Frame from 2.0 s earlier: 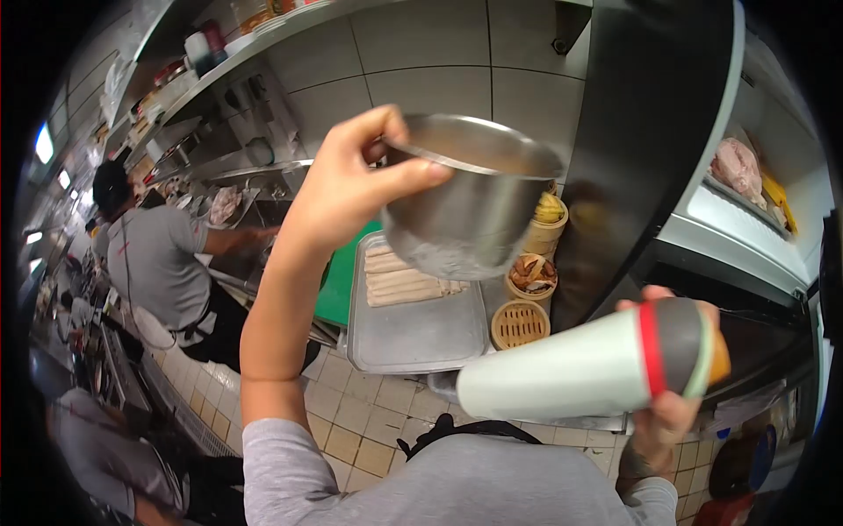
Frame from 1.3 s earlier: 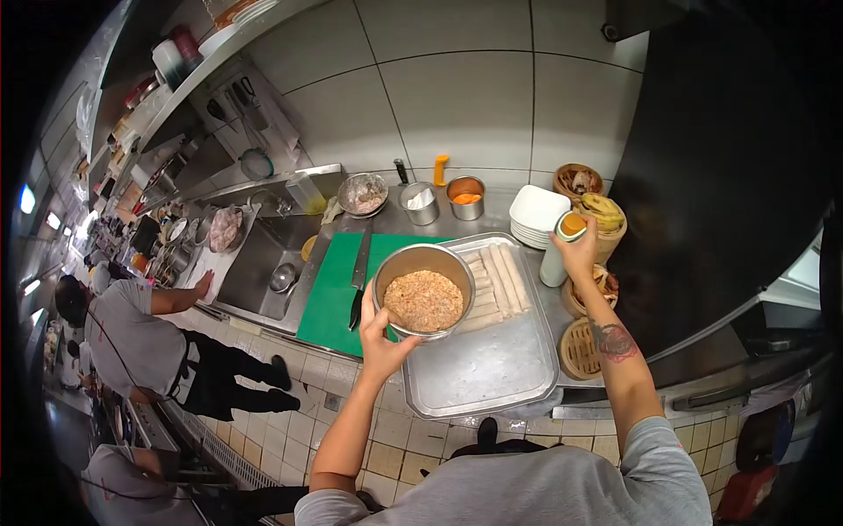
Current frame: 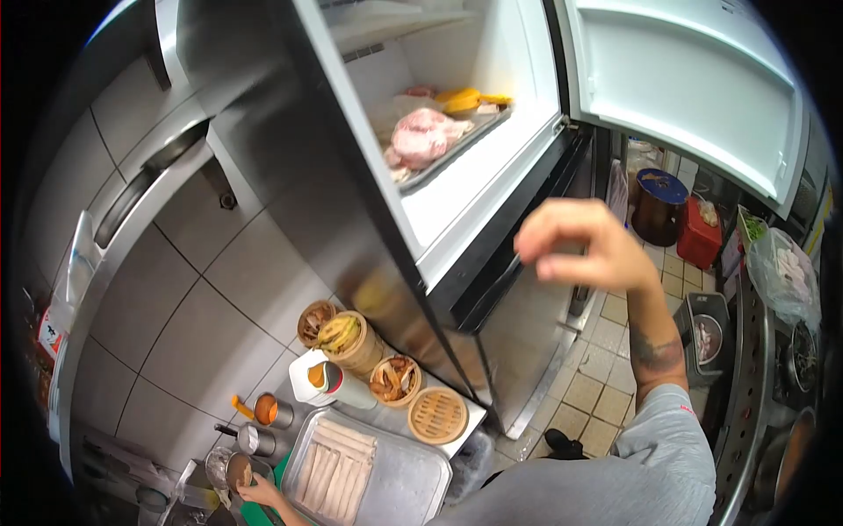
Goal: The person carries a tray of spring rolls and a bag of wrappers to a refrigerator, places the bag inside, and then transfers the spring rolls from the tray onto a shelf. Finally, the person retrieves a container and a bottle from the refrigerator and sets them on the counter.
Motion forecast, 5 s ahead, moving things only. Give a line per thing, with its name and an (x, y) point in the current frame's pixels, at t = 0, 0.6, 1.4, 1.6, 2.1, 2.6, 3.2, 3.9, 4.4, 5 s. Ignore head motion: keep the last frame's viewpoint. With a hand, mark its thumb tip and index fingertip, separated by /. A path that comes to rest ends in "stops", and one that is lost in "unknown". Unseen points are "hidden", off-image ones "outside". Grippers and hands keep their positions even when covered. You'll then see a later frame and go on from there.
large bag of pale pink meat: (423, 137) (423, 137) (423, 137) (423, 137) (413, 144) (510, 153) (460, 396) (412, 488) (423, 461) (426, 472)
small bag of red-pink meat: hidden (340, 139) (340, 139) (340, 139) (340, 139) (340, 139) (340, 142) (332, 110) (360, 115) (367, 114)
clear bag of white wrappers: hidden (390, 115) (390, 115) (390, 115) (390, 115) (390, 115) (390, 115) (390, 115) (390, 115) (374, 127)
left hand: (252, 475)/(237, 481) (402, 494)/(385, 500) (426, 479)/(413, 483) (427, 482)/(414, 486) (445, 453)/(432, 455) (468, 427)/(467, 397) (474, 457)/(428, 401) (427, 525)/(387, 501) (433, 497)/(395, 471) (435, 505)/(403, 487)
right hand: (542, 271)/(534, 256) (485, 106)/(500, 96) (463, 92)/(458, 77) (464, 90)/(443, 74) (441, 151)/(401, 133) (539, 161)/(503, 121) (425, 113)/(406, 111) (350, 103)/(341, 83) (406, 128)/(363, 97) (384, 109)/(359, 102)

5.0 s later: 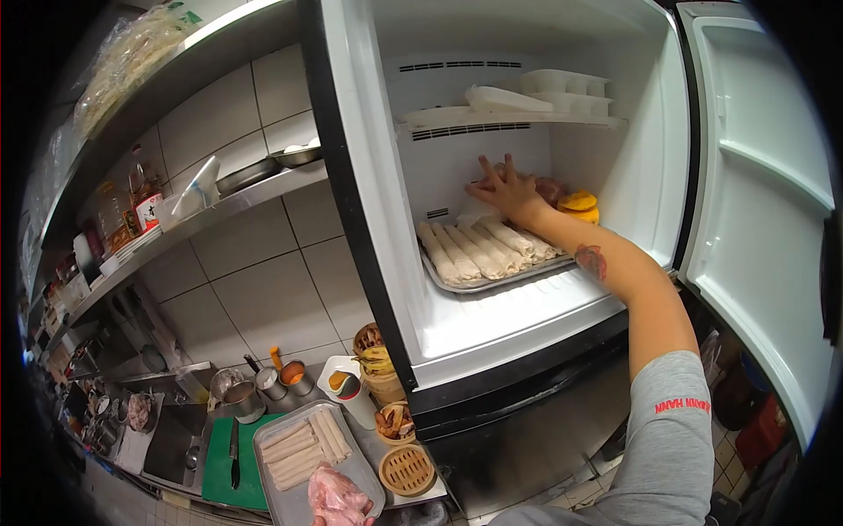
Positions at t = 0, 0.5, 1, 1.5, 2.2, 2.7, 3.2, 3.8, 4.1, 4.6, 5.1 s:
large bag of pale pink meat: (340, 497) (330, 499) outside (237, 511) (243, 471) (238, 470) (238, 470) hidden hidden hidden hidden
small bag of red-pink meat: (493, 188) (525, 147) hidden hidden (229, 433) stops
clear bag of white wrappers: (482, 210) (497, 181) (552, 326) (229, 480) (204, 445) (204, 445) hidden hidden hidden hidden hidden
left hand: (318, 517)/(318, 493) (303, 512)/(317, 488) outside/(306, 518) (225, 512)/(229, 503) (235, 477)/(233, 478) (257, 468)/(241, 454) (423, 474)/(403, 452) (559, 219)/(553, 192) (531, 193)/(541, 170) (549, 209)/(563, 185) (531, 190)/(543, 170)
right hand: (497, 197)/(474, 182) (521, 176)/(512, 153) (547, 274)/(540, 236) (272, 463)/(275, 442) (232, 455)/(227, 454) (334, 520)/(317, 498) (614, 265)/(614, 226) (618, 233)/(620, 230) (613, 228)/(620, 229) (608, 239)/(617, 235) (609, 239)/(616, 233)

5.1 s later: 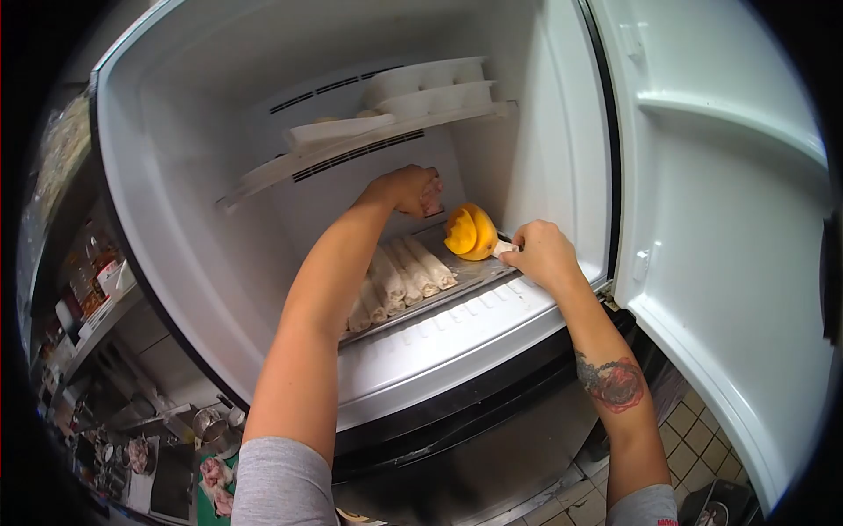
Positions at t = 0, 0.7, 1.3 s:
small bag of dark pink meat: (429, 193) (355, 268) (210, 515)
left hand: (419, 212)/(435, 184) (314, 323)/(339, 248) outside/(206, 492)
right hand: (509, 259)/(521, 248) (495, 264)/(469, 195) (470, 240)/(468, 203)

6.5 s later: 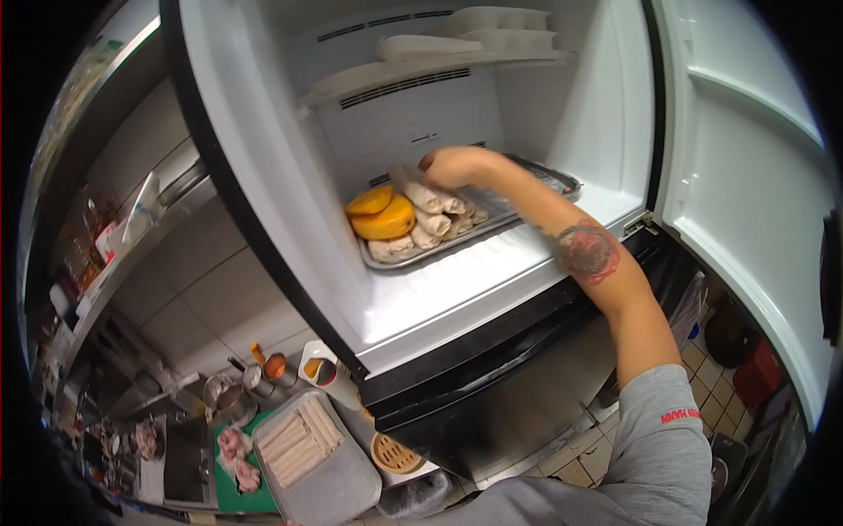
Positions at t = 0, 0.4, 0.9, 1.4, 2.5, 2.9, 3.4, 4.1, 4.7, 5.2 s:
small bag of dark pink meat: hidden outside (358, 489) (508, 377) (366, 175) stops
pair of spring rolls: hidden hidden hidden hidden (277, 435) (277, 435) (277, 435) (266, 439) (265, 440) (292, 450)
single spring roll: hidden hidden hidden hidden hidden hidden (288, 444) (288, 444) (276, 447) (293, 420)

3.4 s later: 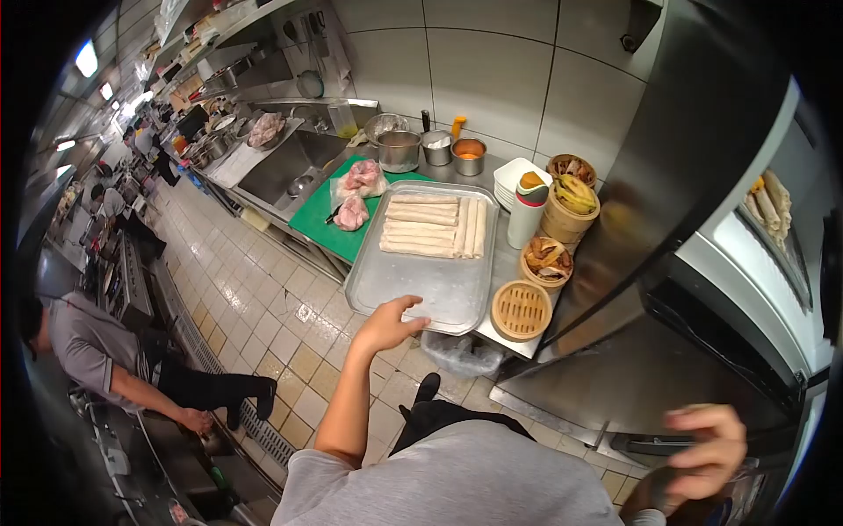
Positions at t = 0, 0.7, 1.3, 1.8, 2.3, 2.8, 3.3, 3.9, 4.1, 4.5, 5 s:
pair of spring rolls: (424, 204) (410, 198) (412, 198) (586, 248) hidden (773, 236) (782, 239) (777, 237) (783, 235) (797, 244) (797, 244)
single spring roll: (421, 217) (421, 217) (405, 212) (441, 203) (406, 153) (477, 226) (555, 279) (535, 265) (533, 270) (651, 268) (802, 270)
left hand: (427, 321)/(419, 301) (362, 267)/(366, 261) (386, 202)/(387, 192) (427, 199)/(432, 191) (405, 167)/(408, 159) (524, 302)/(524, 266) (605, 343)/(602, 304) (572, 328)/(571, 294) (572, 329)/(569, 293) (772, 335)/(740, 304) unknown
right hand: (670, 490)/(679, 449) (406, 221)/(410, 201) (409, 209)/(417, 197) (552, 251)/(571, 224) unknown

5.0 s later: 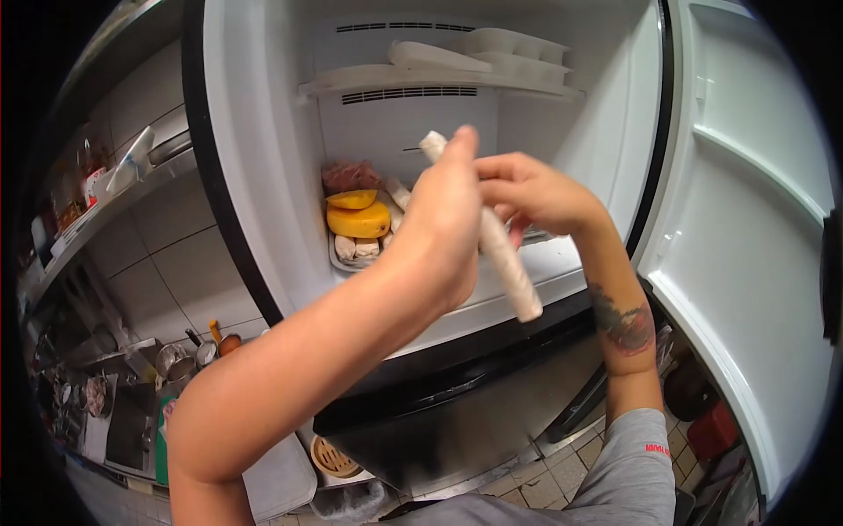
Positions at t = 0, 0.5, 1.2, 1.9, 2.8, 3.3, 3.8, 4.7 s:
single spring roll: (485, 230) (492, 176) (491, 203) hidden hidden hidden hidden hidden
pair of spring rolls: (271, 409) (271, 409) (271, 409) (271, 409) (265, 407) (271, 405) (237, 407) (472, 325)
left hand: (463, 131)/(493, 169) (415, 188)/(444, 212) (185, 415)/(198, 398) (257, 420)/(253, 415) (272, 435)/(264, 426) (271, 438)/(263, 429) (248, 416)/(249, 410) (264, 452)/(266, 421)
right hand: (473, 187)/(460, 197) (476, 154)/(479, 166) (473, 181)/(478, 181) (242, 460)/(235, 442) (248, 411)/(262, 392) (254, 407)/(264, 397) (222, 410)/(221, 395) (424, 271)/(439, 246)

